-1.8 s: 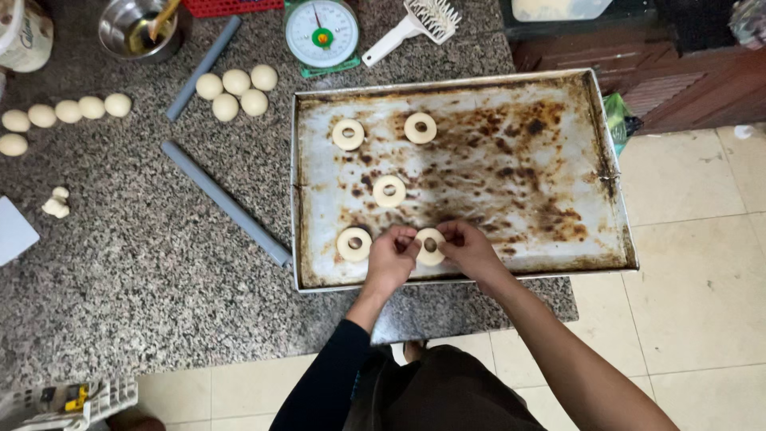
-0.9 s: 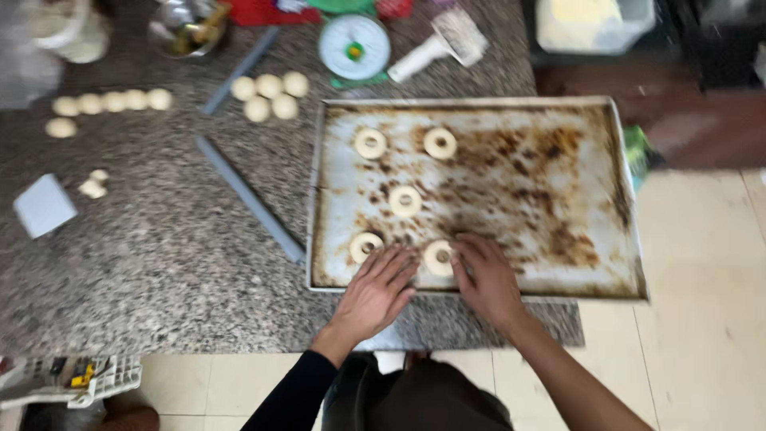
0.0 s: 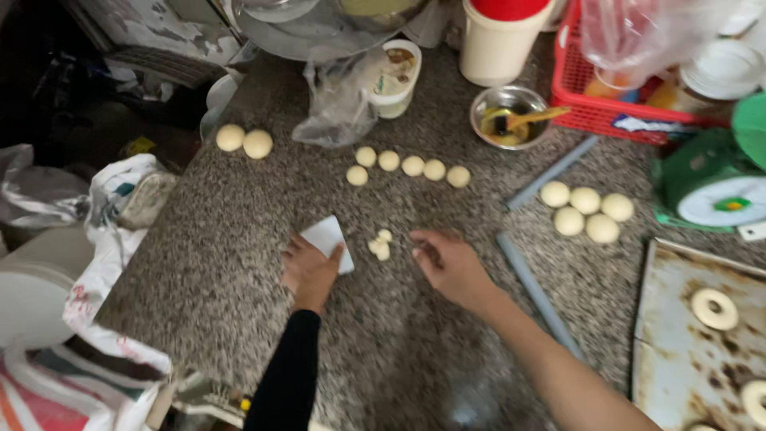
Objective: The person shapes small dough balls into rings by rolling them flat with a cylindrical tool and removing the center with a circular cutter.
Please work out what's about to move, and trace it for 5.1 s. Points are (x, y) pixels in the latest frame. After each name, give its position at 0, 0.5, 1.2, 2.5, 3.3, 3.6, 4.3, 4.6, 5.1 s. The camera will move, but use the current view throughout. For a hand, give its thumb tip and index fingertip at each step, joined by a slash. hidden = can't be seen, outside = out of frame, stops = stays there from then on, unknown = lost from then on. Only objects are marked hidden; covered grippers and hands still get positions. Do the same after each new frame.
white plastic dough scraper: (327, 244) (350, 223) (359, 203) (327, 215) (320, 224) stops
small dough ball: (357, 175) (356, 174) (414, 235) (430, 258) stops
small piece of pale dough: (366, 156) (366, 156) (366, 156) (466, 203) (474, 293) (478, 334) (460, 296) (479, 297) (473, 320)
thick gray rolling pipe: (541, 299) (541, 299) (541, 299) (541, 299) (541, 299) (541, 299) (549, 283) (540, 298) (543, 297)
left hand: (342, 247)/(286, 233) (342, 226)/(337, 220) (351, 205)/(355, 208) (322, 219)/(315, 209) (499, 281)/(493, 286) (466, 290)/(483, 317) (456, 255)/(465, 278) (467, 268)/(483, 276) (469, 273)/(475, 301)
right hand: (416, 253)/(413, 234) (365, 195)/(352, 160) (404, 245)/(413, 233) (455, 186)/(457, 202) (547, 282)/(498, 290) (545, 320)/(566, 293) (548, 311)/(558, 289) (546, 336)/(560, 308) (547, 332)/(561, 304)

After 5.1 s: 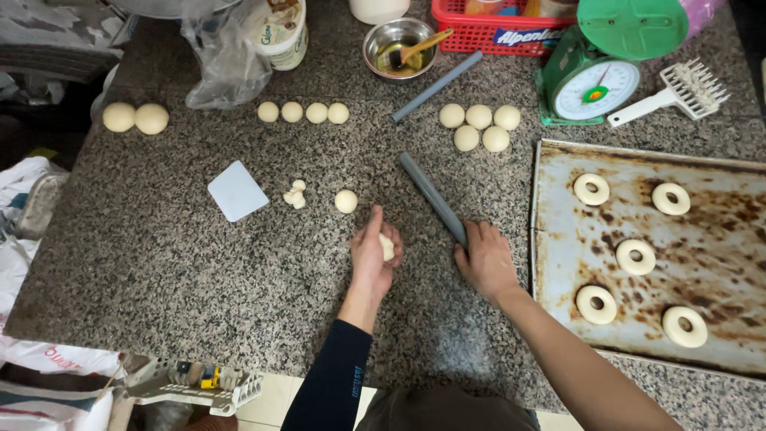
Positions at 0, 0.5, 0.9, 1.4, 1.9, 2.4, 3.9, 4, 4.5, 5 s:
small piece of pale dough: (385, 248) (400, 252) (396, 252) (411, 249) hidden hidden (431, 275) (429, 277) (431, 267) (430, 263)
thick gray rolling pipe: (445, 213) (445, 213) (445, 213) (452, 217) (476, 173) (461, 175) (452, 227) (452, 227) (439, 250) (432, 258)
left hand: (377, 209)/(387, 233) (393, 214)/(404, 234) (378, 222)/(407, 236) (422, 252)/(415, 237) (459, 235)/(441, 210) (459, 239)/(447, 213) (428, 276)/(426, 249) (430, 278)/(424, 266) (412, 272)/(405, 246) (417, 239)/(403, 214)
right hand: (457, 247)/(466, 221) (459, 249)/(467, 223) (459, 249)/(468, 222) (462, 246)/(471, 226) (479, 218)/(491, 208) (482, 219)/(489, 219) (468, 250)/(476, 229) (468, 249)/(475, 229) (456, 263)/(459, 244) (446, 239)/(456, 209)

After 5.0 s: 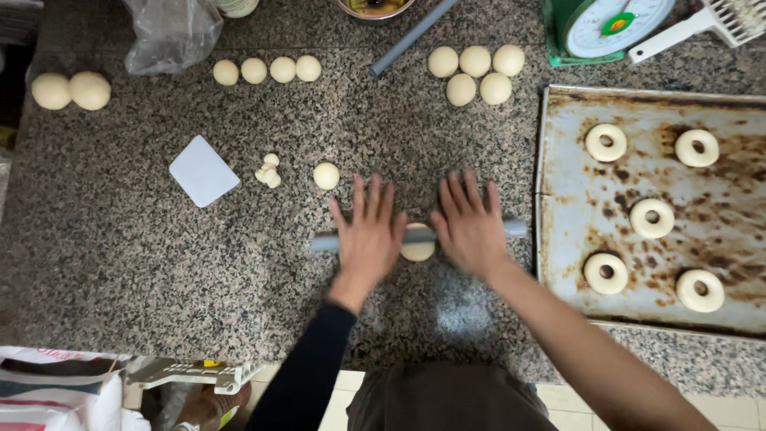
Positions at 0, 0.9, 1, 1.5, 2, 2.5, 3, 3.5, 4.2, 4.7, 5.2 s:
small piece of pale dough: (418, 242) (419, 257) (420, 263) (419, 251) (415, 250) (430, 255) (418, 251) stops
thick gray rolling pipe: (419, 236) (444, 207) (444, 206) (417, 267) (413, 254) (448, 198) (438, 213) (421, 270) (419, 266) (417, 252) (419, 250)
left hand: (401, 215)/(385, 187) (420, 253)/(411, 240) (423, 258)/(415, 249) (404, 273)/(394, 241) (402, 245)/(396, 217) (423, 254)/(423, 226) (394, 251)/(384, 236) (397, 283)/(389, 250) (400, 285)/(389, 251) (399, 255)/(390, 219) (394, 243)/(383, 213)
right hand: (434, 214)/(444, 178) (463, 229)/(472, 206) (462, 231)/(470, 206) (439, 273)/(442, 248) (432, 241)/(446, 209) (469, 222)/(480, 201) (453, 231)/(465, 211) (449, 276)/(445, 253) (437, 256)/(438, 225) (444, 235)/(448, 204) (436, 234)/(446, 195)

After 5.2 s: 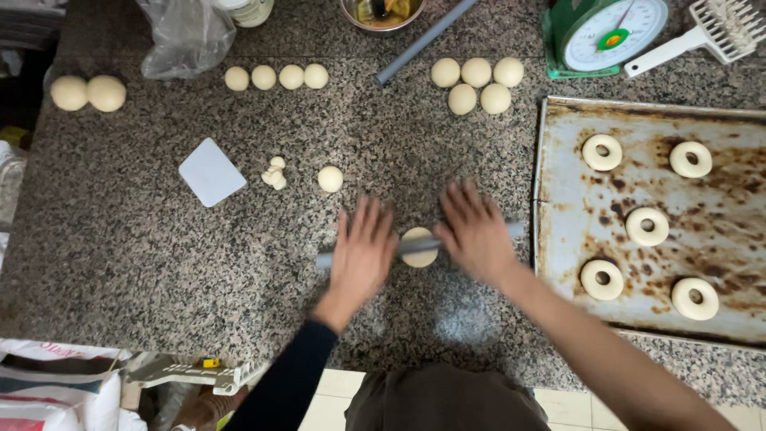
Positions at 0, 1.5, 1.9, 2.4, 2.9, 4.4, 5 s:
thick gray rolling pipe: (419, 244) (390, 233) (398, 227) (412, 217) (419, 226) (456, 212) (455, 216)
tiny round dough cutout: hidden hidden hidden hidden hidden (328, 202) (279, 206)
left hand: (395, 237)/(384, 208) (399, 200)/(386, 241) (411, 188)/(401, 234) (419, 187)/(415, 226) (450, 191)/(442, 230) (319, 207)/(319, 202) (399, 233)/(394, 221)
right hand: (435, 228)/(445, 190) (347, 222)/(361, 231) (357, 218)/(376, 233) (364, 223)/(388, 230) (378, 231)/(388, 242) (451, 226)/(452, 187) (420, 237)/(422, 219)

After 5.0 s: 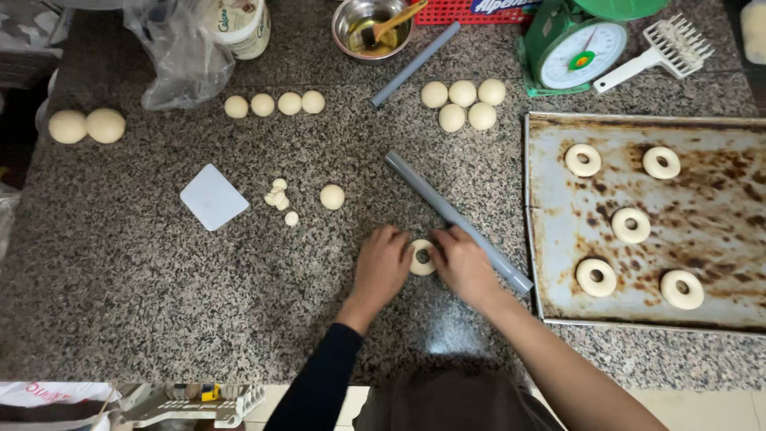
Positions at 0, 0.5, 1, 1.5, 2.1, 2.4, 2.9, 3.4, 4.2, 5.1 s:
small dough ball: (332, 196) (332, 196) (332, 196) (332, 196) (332, 196) (332, 196) (332, 196) (332, 196) (343, 206) (411, 232)
small piece of pale dough: (421, 256) (424, 266) (445, 278) (615, 258) (691, 246) (719, 238) stops
left hand: (412, 248)/(406, 237) (422, 275)/(416, 261) (439, 279)/(435, 266) (610, 254)/(599, 244) (664, 237)/(653, 233) (680, 235)/(668, 221) (703, 289)/(694, 256) (487, 245)/(473, 220) (351, 217)/(344, 199) (400, 208)/(417, 211)
right hand: (433, 251)/(434, 234) (431, 277)/(433, 254) (450, 279)/(444, 258) (617, 259)/(613, 248) (683, 246)/(676, 232) (714, 246)/(711, 220) (716, 281)/(712, 254) (596, 231)/(590, 207) (452, 234)/(453, 199) (448, 232)/(451, 197)

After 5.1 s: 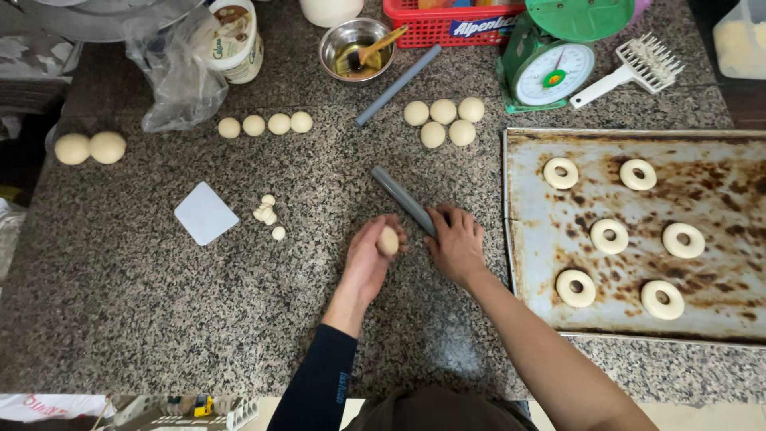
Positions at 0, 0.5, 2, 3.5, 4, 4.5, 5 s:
small dough ball: (388, 241) (387, 258) (370, 251) hidden (397, 262) (400, 263) (406, 265)
thick gray rolling pipe: (425, 221) (425, 221) (425, 221) (430, 198) (397, 278) (396, 262) (422, 219)
left hand: (378, 218)/(394, 221) (380, 215)/(388, 240) (347, 224)/(376, 238) (429, 238)/(411, 212) (389, 287)/(377, 261) (388, 249)/(380, 229) (402, 265)/(397, 240)
right hand: (427, 240)/(429, 207) (427, 240)/(431, 206) (426, 240)/(429, 207) (434, 218)/(452, 215) (414, 285)/(416, 261) (408, 245)/(420, 217) (439, 241)/(446, 224)

